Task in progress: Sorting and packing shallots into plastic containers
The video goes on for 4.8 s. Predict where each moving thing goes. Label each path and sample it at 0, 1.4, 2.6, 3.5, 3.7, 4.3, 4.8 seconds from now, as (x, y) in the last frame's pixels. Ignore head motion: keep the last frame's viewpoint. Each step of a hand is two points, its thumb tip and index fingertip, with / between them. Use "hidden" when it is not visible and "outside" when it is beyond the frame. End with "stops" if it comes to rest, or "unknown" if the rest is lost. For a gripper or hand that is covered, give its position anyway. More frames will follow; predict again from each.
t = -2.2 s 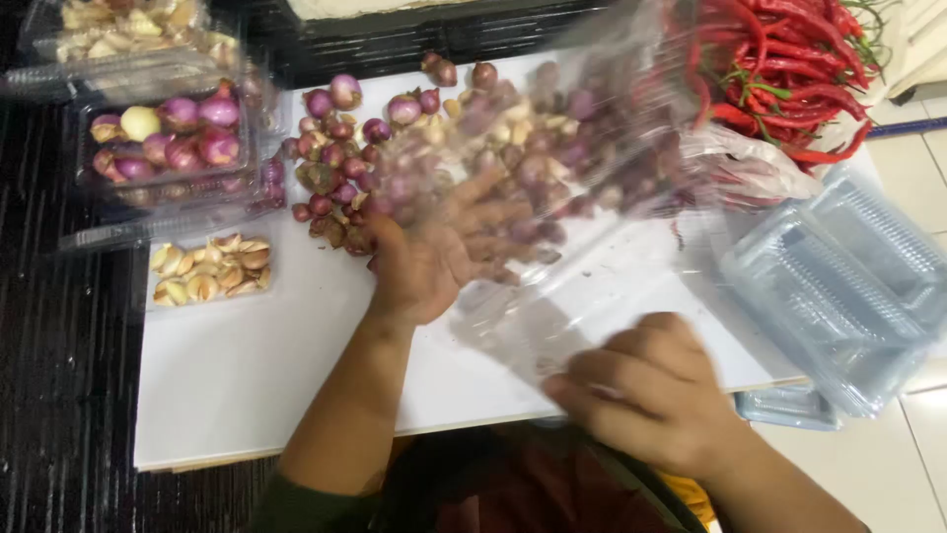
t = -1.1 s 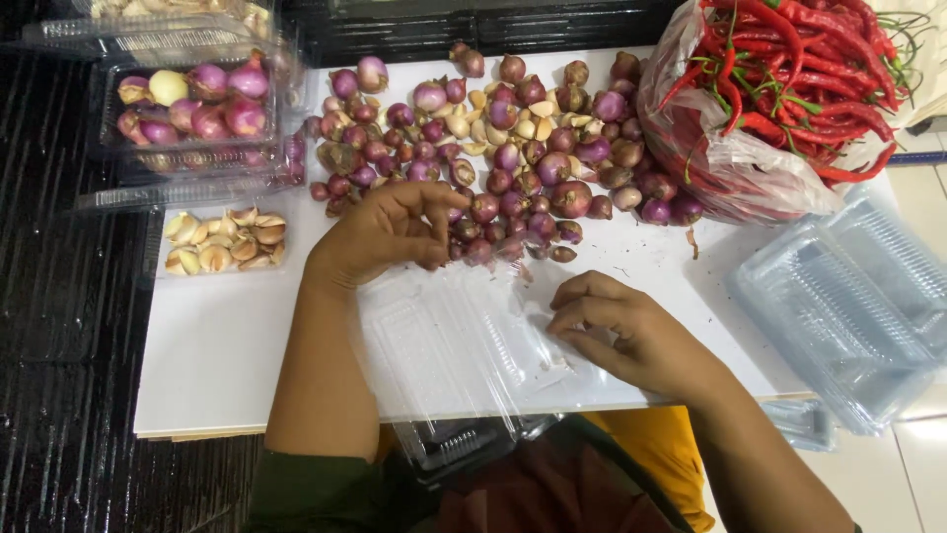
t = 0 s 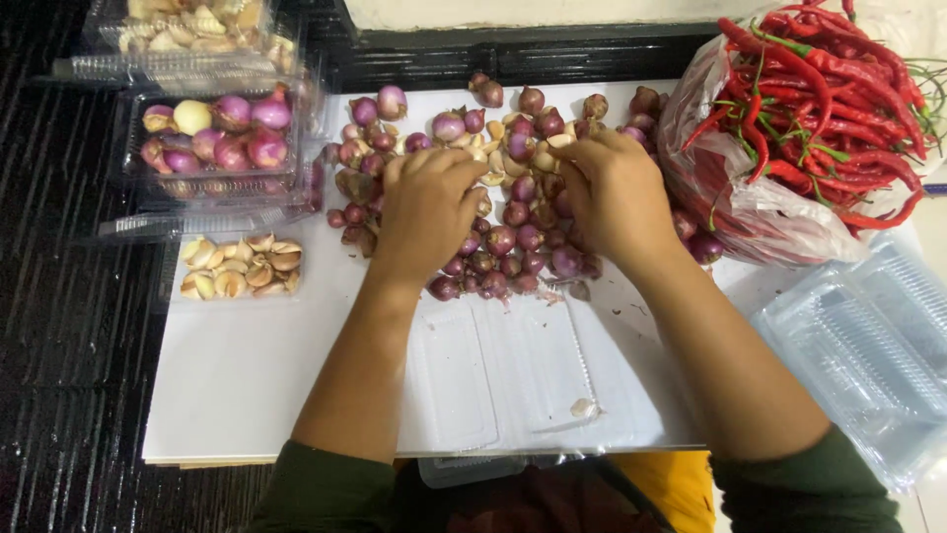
round reddish shallot: hidden hidden (521, 289) (523, 312) (538, 329) (546, 383) (546, 383)
left hand: (482, 192)/(491, 173) (509, 253)/(507, 235) (531, 300)/(533, 288) (529, 342)/(531, 311) (527, 350)/(529, 303) (514, 310)/(518, 296) (521, 327)/(511, 336)
right hand: (563, 170)/(563, 162) (554, 264)/(537, 221) (539, 232)/(522, 219) (559, 332)/(548, 298) (556, 333)/(540, 292) (539, 301)/(542, 290) (542, 295)/(544, 289)

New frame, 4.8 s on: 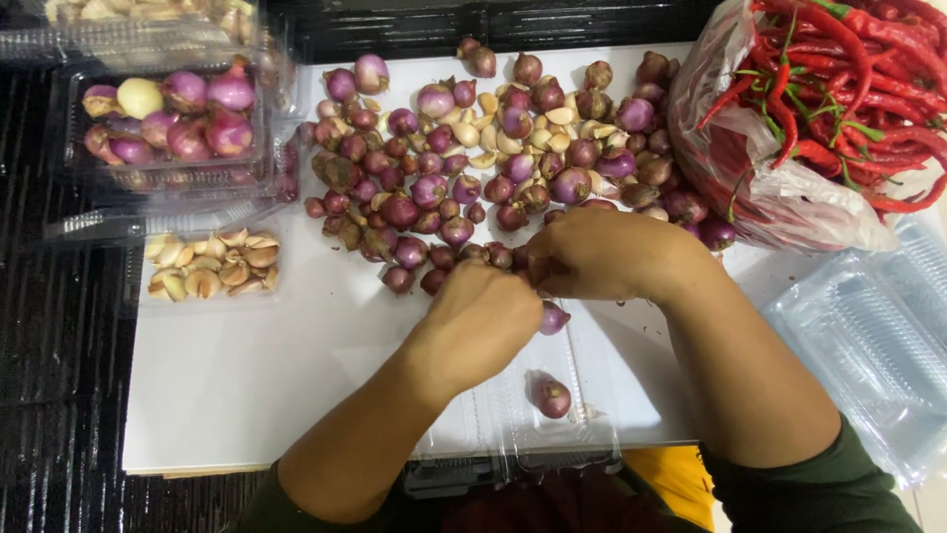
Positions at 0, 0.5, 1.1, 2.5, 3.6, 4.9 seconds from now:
round reddish shallot: (553, 400) (553, 400) (560, 399) (526, 347) hidden (524, 321)
large dark red shallot: (570, 185) (570, 185) (570, 185) (570, 185) hidden (542, 270)
left hand: (521, 322)/(511, 332) (499, 269)/(489, 272) (547, 425)/(558, 402) (541, 318)/(532, 313) (557, 329)/(555, 313) (513, 241)/(520, 190)
right hand: (544, 291)/(546, 283) (544, 288)/(543, 286) (541, 292)/(540, 285) (561, 276)/(554, 274) (561, 193)/(556, 178) (562, 300)/(523, 272)

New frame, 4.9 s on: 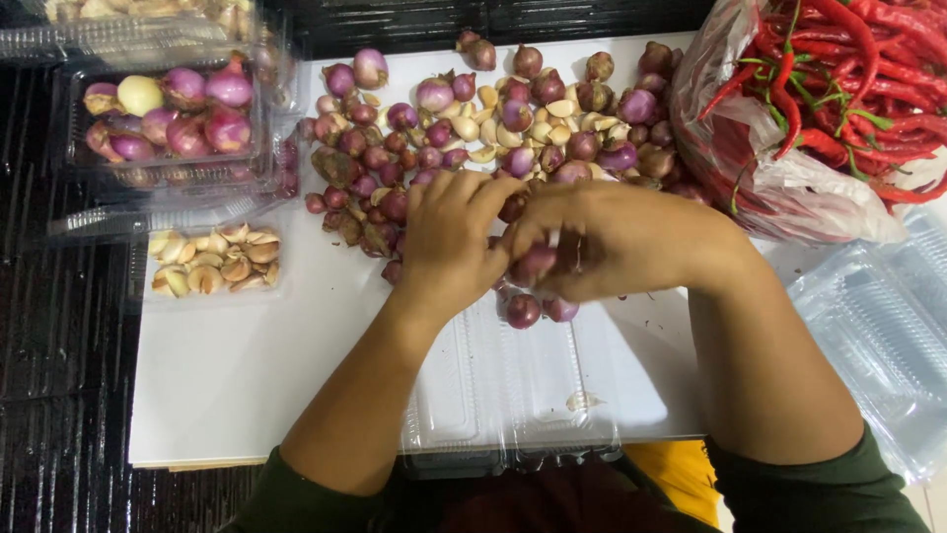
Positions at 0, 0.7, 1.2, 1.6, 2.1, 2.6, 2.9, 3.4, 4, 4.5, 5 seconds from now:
large dark red shallot: (536, 264) (562, 344) (548, 400) stops
small purple-red shallot: hidden (523, 357) (529, 363) (533, 365) stops
small red shallot: hidden hidden hidden hidden hidden hidden hidden hidden hidden (496, 229) (520, 355)
left hand: (508, 235)/(515, 183) (516, 375)/(515, 336) (538, 412)/(543, 365) (545, 421)/(545, 388) (484, 254)/(486, 234) (505, 278)/(494, 274) (507, 279)/(501, 270) (489, 214)/(492, 171) (494, 218)/(499, 195) (511, 246)/(515, 225) (503, 334)/(503, 326)
right hand: (557, 293)/(516, 265) (575, 332)/(549, 316) (554, 271)/(554, 253) (557, 223)/(560, 207) (550, 263)/(537, 243) (542, 262)/(544, 256) (535, 263)/(533, 253) (554, 210)/(549, 163) (521, 231)/(520, 186) (534, 222)/(525, 181) (557, 206)/(552, 171)

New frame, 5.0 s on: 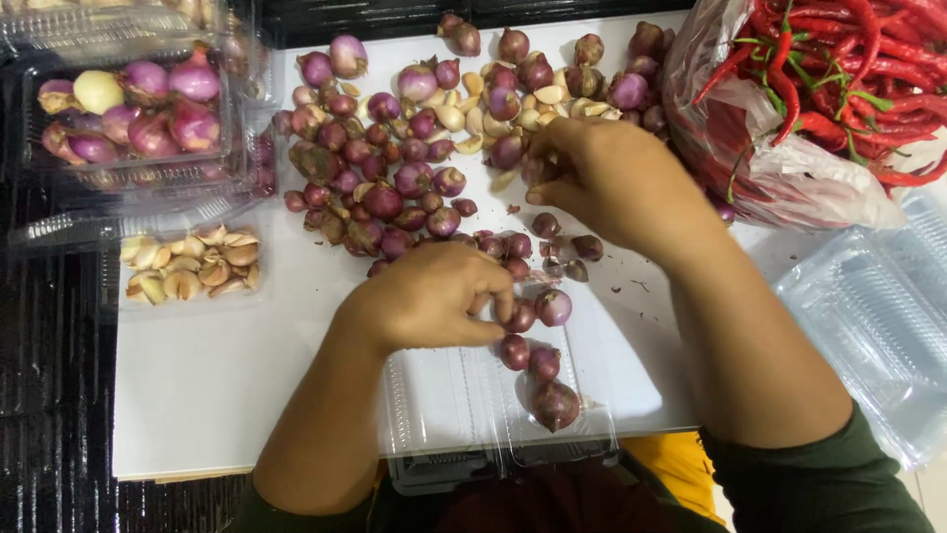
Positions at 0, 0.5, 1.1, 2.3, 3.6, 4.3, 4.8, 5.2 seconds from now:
large bright purple shallot: hidden hidden (578, 366) (585, 426) stops
small dark maroon shallot: (587, 247) (587, 247) (587, 247) (587, 247) (587, 247) (580, 347) stops
left hand: (498, 334)/(498, 325) (497, 336)/(496, 320) (519, 345)/(506, 321) (531, 354)/(547, 334) (545, 327)/(555, 305) (550, 337)/(566, 311) (543, 332)/(561, 317) (539, 338)/(551, 316)
right hand: (552, 198)/(546, 162) (547, 352)/(527, 329) (572, 342)/(530, 323) (601, 454)/(587, 434) (609, 287)/(592, 264) (586, 354)/(568, 337) (602, 308)/(599, 311) (606, 285)/(598, 263)

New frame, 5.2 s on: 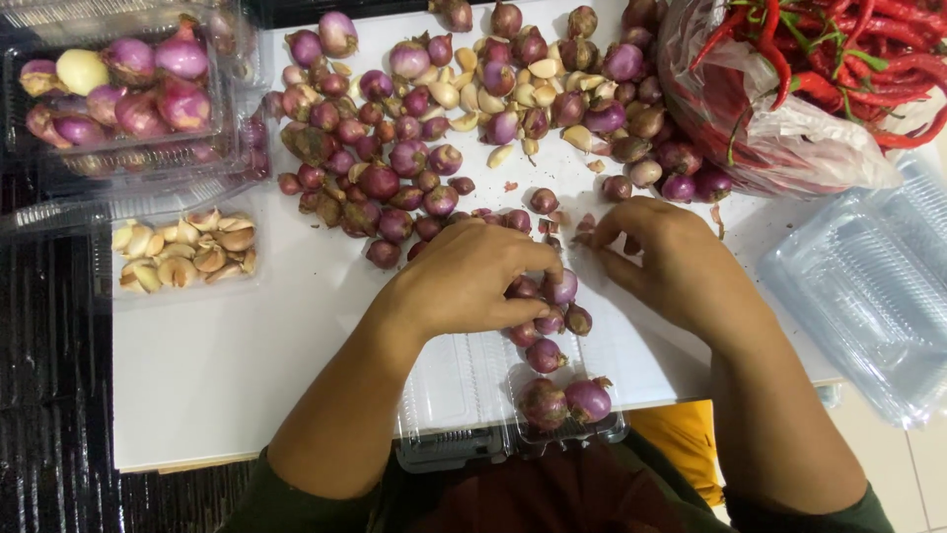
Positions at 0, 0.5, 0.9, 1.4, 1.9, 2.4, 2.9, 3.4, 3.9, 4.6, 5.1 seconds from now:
small purple-red shallot: (545, 355) (545, 355) (545, 355) (545, 355) (545, 355) (545, 355) (545, 355) (545, 355) (542, 360) (533, 365) (527, 368)
tiny brown shallot: (583, 241) (596, 261) (575, 358) (575, 358) (575, 358) hidden hidden hidden hidden hidden hidden
left hand: (538, 313)/(550, 292) (533, 308)/(545, 284) (521, 247)/(516, 242) (495, 226)/(493, 215) (541, 324)/(542, 311) (547, 370)/(516, 346) (559, 363)/(577, 351) (526, 291)/(514, 288) (543, 376)/(515, 368) (525, 371)/(523, 366) (497, 223)/(511, 207)
right hand: (603, 260)/(594, 238) (604, 277)/(601, 256) (583, 253)/(569, 237) (534, 242)/(508, 210) (604, 359)/(567, 341) (573, 368)/(601, 370) (626, 309)/(604, 292) (603, 202)/(605, 166) (612, 356)/(599, 349) (565, 381)/(562, 380) (575, 199)/(549, 182)

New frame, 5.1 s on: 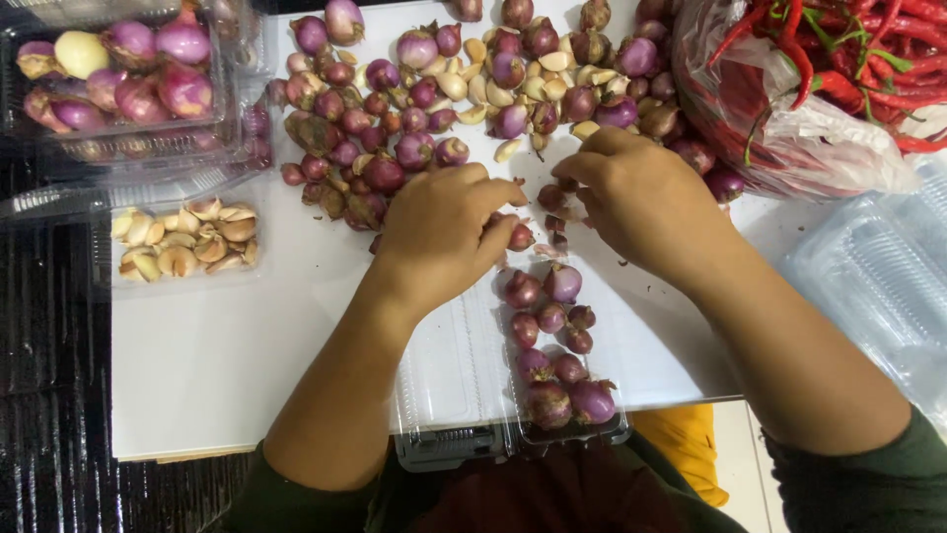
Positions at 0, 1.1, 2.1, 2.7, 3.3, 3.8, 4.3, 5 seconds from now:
clear plastic clamshell container: (507, 366) (507, 366) (507, 366) (507, 366) (507, 366) (511, 363) (504, 318) (501, 309)
left hand: (507, 217)/(521, 200) (501, 231)/(507, 220) (538, 238)/(538, 229) (584, 363)/(598, 360) (574, 369)/(577, 348) (579, 312)/(569, 314) (512, 242)/(509, 222) (513, 238)/(513, 208)
right hand: (588, 194)/(561, 176) (576, 197)/(550, 190) (566, 210)/(564, 202) (564, 187)/(570, 181) (548, 226)/(552, 206) (544, 243)/(557, 252) (551, 217)/(553, 216) (554, 281)/(520, 188)

